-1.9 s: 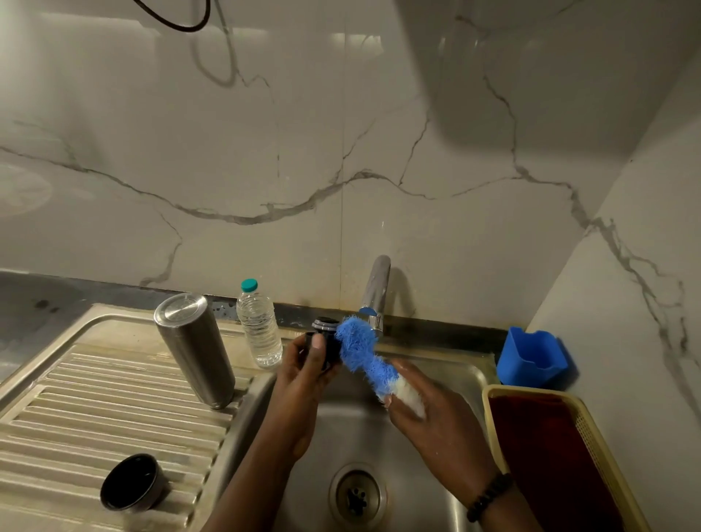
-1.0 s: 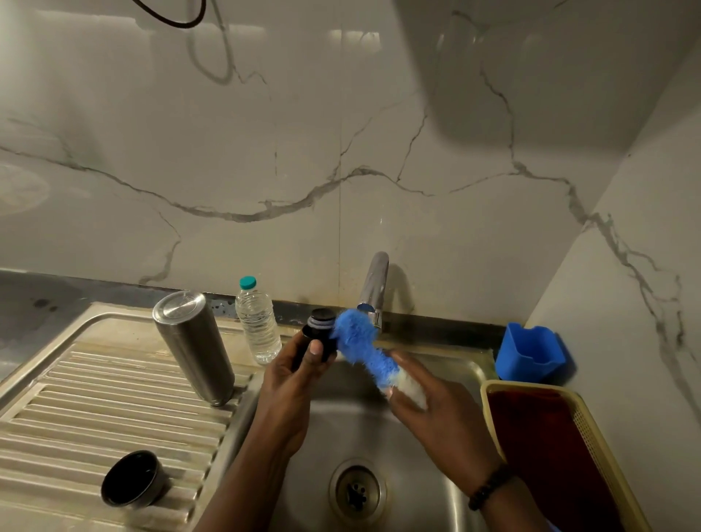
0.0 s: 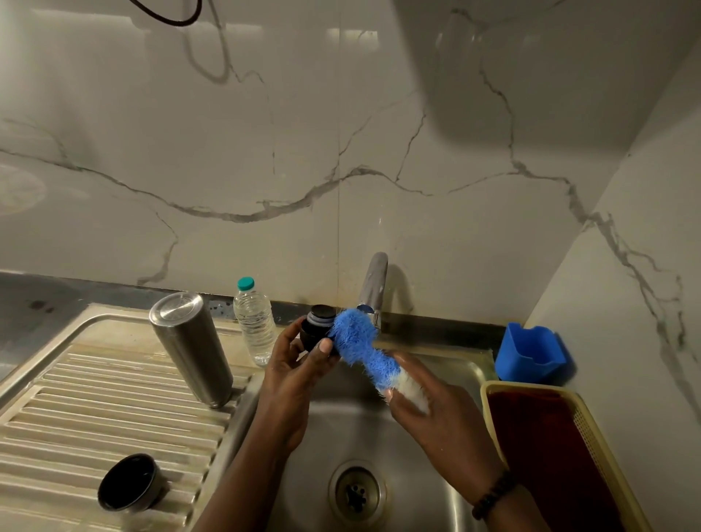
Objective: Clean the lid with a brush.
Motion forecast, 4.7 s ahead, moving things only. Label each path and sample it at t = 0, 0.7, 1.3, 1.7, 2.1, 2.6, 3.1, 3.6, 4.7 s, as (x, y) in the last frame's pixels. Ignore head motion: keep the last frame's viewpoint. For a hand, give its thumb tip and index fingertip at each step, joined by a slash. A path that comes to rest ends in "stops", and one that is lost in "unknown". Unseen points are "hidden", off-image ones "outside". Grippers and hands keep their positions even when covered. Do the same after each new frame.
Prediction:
black flask stopper lid: (317, 328) (318, 328) (315, 338) (315, 332) (338, 373) (334, 366) (303, 340) (311, 355) (337, 366)
blue and white bottle brush: (407, 388) (407, 399) (407, 398) (410, 396) (425, 387) (413, 381) (410, 399) (395, 378) (440, 355)
left hand: (330, 348)/(319, 322) (325, 341)/(326, 327) (338, 355)/(322, 332) (329, 350)/(318, 327) (326, 383)/(340, 354) (341, 389)/(335, 345) (307, 348)/(300, 337) (323, 376)/(315, 335) (350, 378)/(335, 364)
right hand: (384, 395)/(389, 348) (386, 407)/(389, 364) (384, 402)/(387, 356) (385, 397)/(386, 355) (411, 392)/(400, 361) (394, 387)/(389, 341) (390, 404)/(390, 361) (379, 385)/(377, 335) (428, 357)/(439, 333)

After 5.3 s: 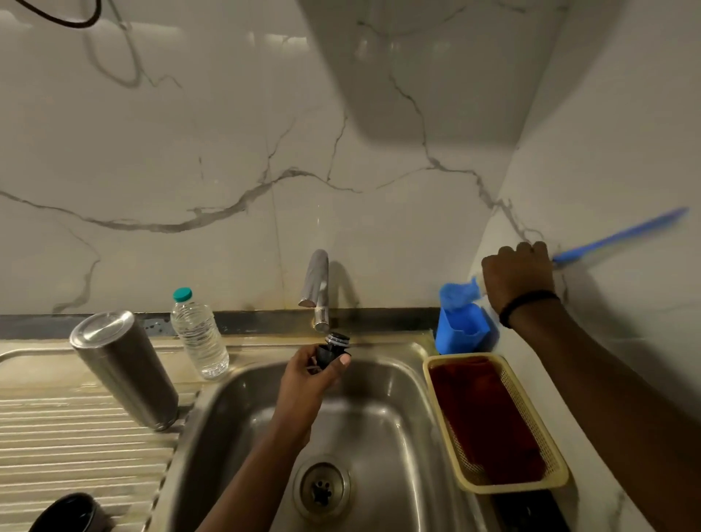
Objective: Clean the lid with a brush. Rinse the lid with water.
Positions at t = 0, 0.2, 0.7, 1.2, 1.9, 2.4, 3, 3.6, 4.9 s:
black flask stopper lid: (331, 352) (326, 354) (318, 357) (305, 359) (305, 355) (307, 352) (306, 349) (302, 346) (308, 350)
blue and white bottle brush: (495, 282) (493, 291) (476, 289) stops
left hand: (346, 360)/(337, 351) (340, 362)/(332, 353) (331, 362)/(323, 356) (302, 352)/(310, 338) (309, 347)/(312, 336) (311, 344)/(313, 332) (315, 345)/(308, 336) (293, 328)/(309, 335) (294, 336)/(324, 344)
right hand: (495, 272)/(494, 270) (488, 281)/(490, 282) (438, 290)/(435, 289) (358, 318)/(352, 312) (324, 318)/(314, 324) (324, 319)/(312, 319) (317, 308)/(316, 311) (303, 327)/(297, 323) (302, 339)/(309, 333)

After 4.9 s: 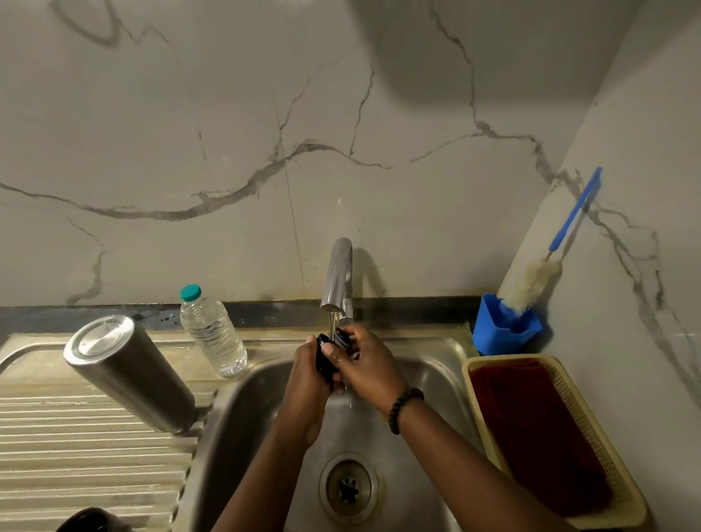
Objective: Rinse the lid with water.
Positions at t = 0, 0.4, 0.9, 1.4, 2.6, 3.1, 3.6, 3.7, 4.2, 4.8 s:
black flask stopper lid: (332, 353) (342, 347) (345, 354) (350, 364) (341, 371) (340, 369) (342, 362) (339, 363) (329, 359) (336, 359)
left hand: (316, 338)/(349, 345) (323, 346)/(344, 342) (320, 347)/(346, 351) (328, 365)/(341, 368) (325, 377)/(330, 367) (321, 370)/(323, 358) (327, 364)/(331, 358) (323, 364)/(328, 355) (329, 363)/(333, 345) (324, 365)/(325, 348)
right hand: (325, 342)/(333, 334) (336, 351)/(345, 326) (336, 352)/(342, 331) (336, 364)/(344, 348) (330, 385)/(333, 349) (335, 366)/(334, 344) (330, 373)/(335, 345) (334, 365)/(335, 342) (342, 355)/(337, 341) (327, 356)/(324, 345)

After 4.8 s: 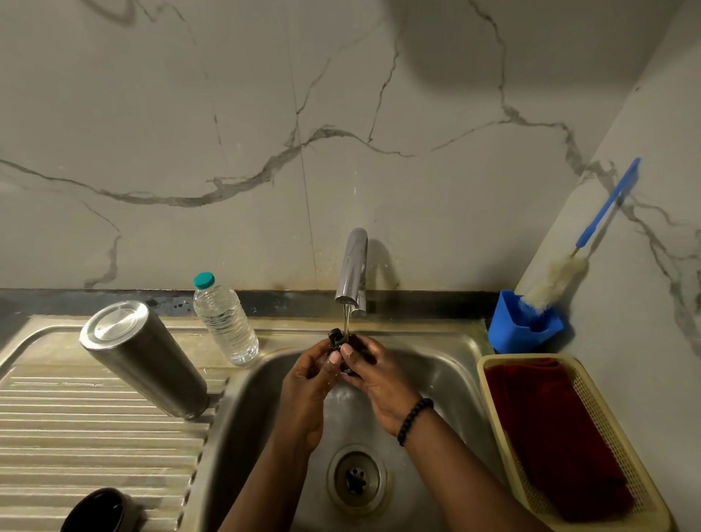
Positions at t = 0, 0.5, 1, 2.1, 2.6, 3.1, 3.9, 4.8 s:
black flask stopper lid: (348, 352) (345, 352) (343, 355) (348, 363) (362, 360) (366, 355) (353, 362) (344, 366)
left hand: (337, 358)/(338, 340) (335, 354)/(343, 338) (330, 349)/(342, 344) (337, 355)/(343, 348) (338, 357)/(345, 355) (341, 354)/(348, 354) (332, 360)/(354, 360) (323, 351)/(338, 355)
right hand: (340, 348)/(337, 337) (339, 349)/(344, 339) (345, 352)/(347, 343) (353, 347)/(342, 343) (343, 367)/(350, 336) (345, 367)/(353, 334) (340, 376)/(343, 335) (334, 361)/(323, 348)

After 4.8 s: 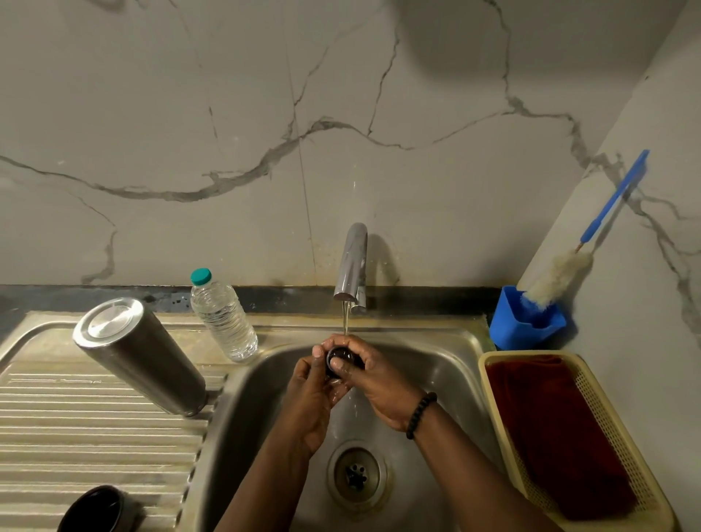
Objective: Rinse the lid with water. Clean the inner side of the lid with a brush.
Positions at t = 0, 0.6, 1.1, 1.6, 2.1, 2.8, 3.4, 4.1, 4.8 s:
black flask stopper lid: (343, 363) (341, 355) (336, 357) (333, 356) (337, 371) (360, 390) (268, 450) (150, 495) (156, 493)
steel cup lid with black interior: (98, 511) (98, 511) (98, 511) (98, 511) (98, 511) (98, 511) (98, 511) (99, 516) (86, 495)
left hand: (322, 348)/(337, 352) (327, 347)/(348, 349) (322, 346)/(321, 345) (327, 347)/(318, 341) (322, 357)/(324, 350) (299, 402)/(305, 414) (212, 463)/(201, 442) outside/(60, 518) (117, 508)/(54, 484)
right hand: (333, 358)/(321, 345) (360, 299)/(355, 284) (374, 299)/(368, 297) (361, 294)/(356, 299) (327, 386)/(330, 346) (356, 409)/(344, 370) (249, 478)/(255, 439) (152, 516)/(141, 459) (164, 465)/(177, 421)

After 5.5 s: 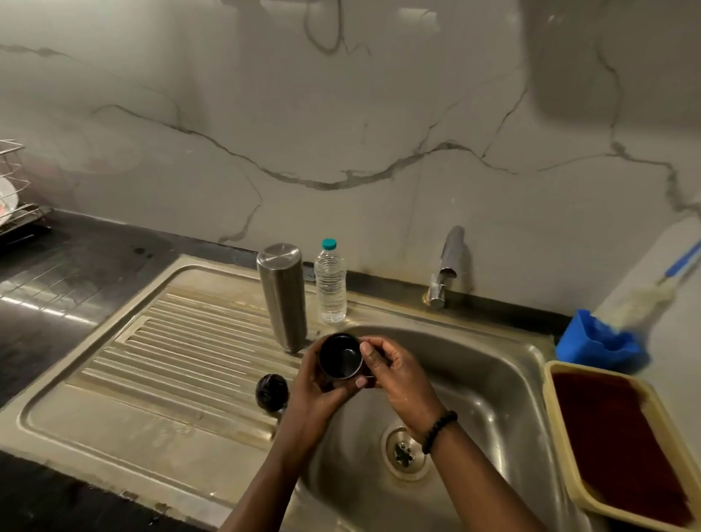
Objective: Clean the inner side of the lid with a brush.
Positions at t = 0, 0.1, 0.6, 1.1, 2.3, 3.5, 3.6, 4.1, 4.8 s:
blue and white bottle brush: (635, 306) (635, 306) (635, 306) (635, 298) (488, 323) (472, 320) (466, 324) (486, 322) (501, 340)
steel cup lid with black interior: (341, 359) (361, 357) (422, 337) (429, 329) (409, 330) (408, 308) (404, 305) (401, 311) (404, 312)
left hand: (362, 383)/(339, 339) (381, 384)/(357, 339) (440, 366)/(421, 322) (448, 356)/(424, 316) (405, 309)/(416, 312) (403, 285)/(416, 305) (399, 280)/(411, 300) (396, 284)/(409, 302) (396, 287)/(417, 307)
right hand: (363, 347)/(355, 343) (388, 344)/(377, 343) (607, 310)/(586, 280) (632, 292)/(626, 289) (493, 340)/(461, 299) (465, 340)/(454, 292) (450, 339)/(453, 292) (468, 334)/(471, 289) (487, 341)/(476, 321)

